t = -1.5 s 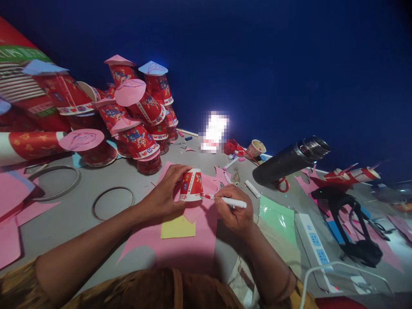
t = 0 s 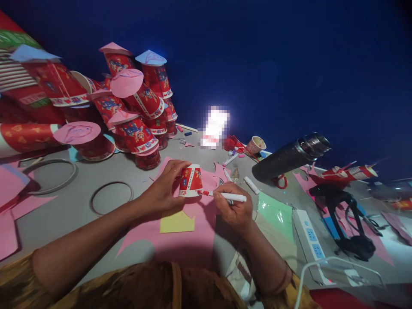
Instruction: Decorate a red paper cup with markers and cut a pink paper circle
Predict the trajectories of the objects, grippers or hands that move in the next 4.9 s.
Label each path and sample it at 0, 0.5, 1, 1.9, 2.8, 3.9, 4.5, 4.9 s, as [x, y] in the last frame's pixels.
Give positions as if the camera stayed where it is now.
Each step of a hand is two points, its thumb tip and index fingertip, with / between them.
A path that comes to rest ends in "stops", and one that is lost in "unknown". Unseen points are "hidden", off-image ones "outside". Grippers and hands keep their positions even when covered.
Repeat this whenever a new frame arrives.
right hand: [218, 192]/[214, 198] [219, 191]/[215, 197] [214, 196]/[211, 201] [215, 197]/[213, 204] [216, 196]/[216, 203] [216, 200]/[214, 202] [212, 201]/[211, 205] [221, 193]/[217, 194]

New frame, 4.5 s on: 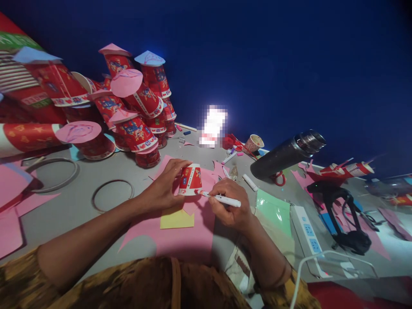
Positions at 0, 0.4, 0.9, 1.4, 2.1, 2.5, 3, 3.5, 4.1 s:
red patterned paper cup: [191, 179] [191, 177] [191, 172] stops
white marker with red tip: [220, 198] [227, 191] [232, 187] [230, 191] [233, 189] [232, 189] [234, 188] [229, 191] [231, 191]
left hand: [196, 195]/[194, 165] [193, 192]/[192, 162] [190, 189]/[187, 160] [186, 191]/[184, 161] [189, 192]/[184, 162] [188, 192]/[183, 162] [189, 191]/[183, 161] stops
right hand: [210, 196]/[209, 200] [219, 189]/[215, 189] [224, 184]/[223, 186] [221, 188]/[220, 190] [223, 186]/[223, 189] [222, 186]/[221, 189] [224, 185]/[223, 189] [219, 189]/[219, 191] [221, 189]/[221, 192]

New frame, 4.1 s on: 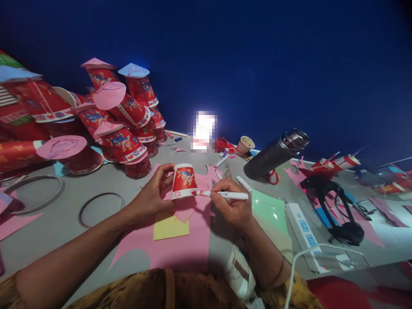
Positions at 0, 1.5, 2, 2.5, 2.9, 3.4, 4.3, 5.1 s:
red patterned paper cup: [184, 181] [185, 183] [186, 184] [184, 180] [188, 183] [183, 184] [179, 188] [179, 188]
white marker with red tip: [221, 195] [223, 195] [224, 194] [225, 187] [209, 196] [220, 196] [208, 209] [210, 206]
right hand: [211, 194]/[212, 197] [215, 193]/[215, 199] [214, 193]/[215, 198] [212, 191]/[210, 186] [201, 198]/[197, 196] [209, 197]/[201, 189] [195, 207]/[191, 210] [196, 204]/[194, 208]

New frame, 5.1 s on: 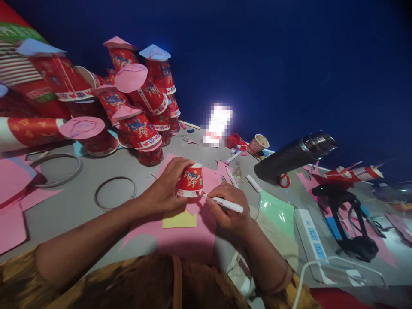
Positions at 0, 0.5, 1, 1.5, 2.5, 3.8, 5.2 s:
white marker with red tip: [222, 202] [222, 202] [217, 206] [229, 198] [222, 199] [224, 199] [230, 198]
right hand: [208, 198]/[206, 202] [209, 198]/[207, 203] [205, 202]/[203, 208] [215, 195]/[214, 201] [210, 198]/[210, 202] [212, 197]/[211, 203] [215, 194]/[214, 196]

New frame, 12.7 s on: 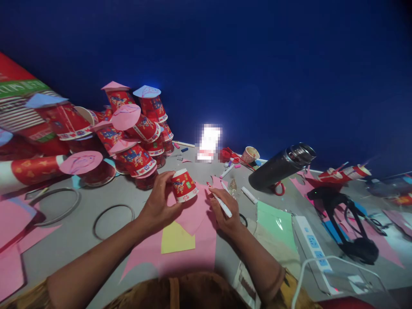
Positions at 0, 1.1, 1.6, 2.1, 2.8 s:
left hand: [189, 199]/[177, 173] [185, 195]/[171, 171] [179, 203]/[176, 174] unknown
right hand: [213, 200]/[207, 191] [212, 200]/[205, 187] [208, 201]/[203, 193] [215, 195]/[210, 194] [217, 196]/[215, 196]

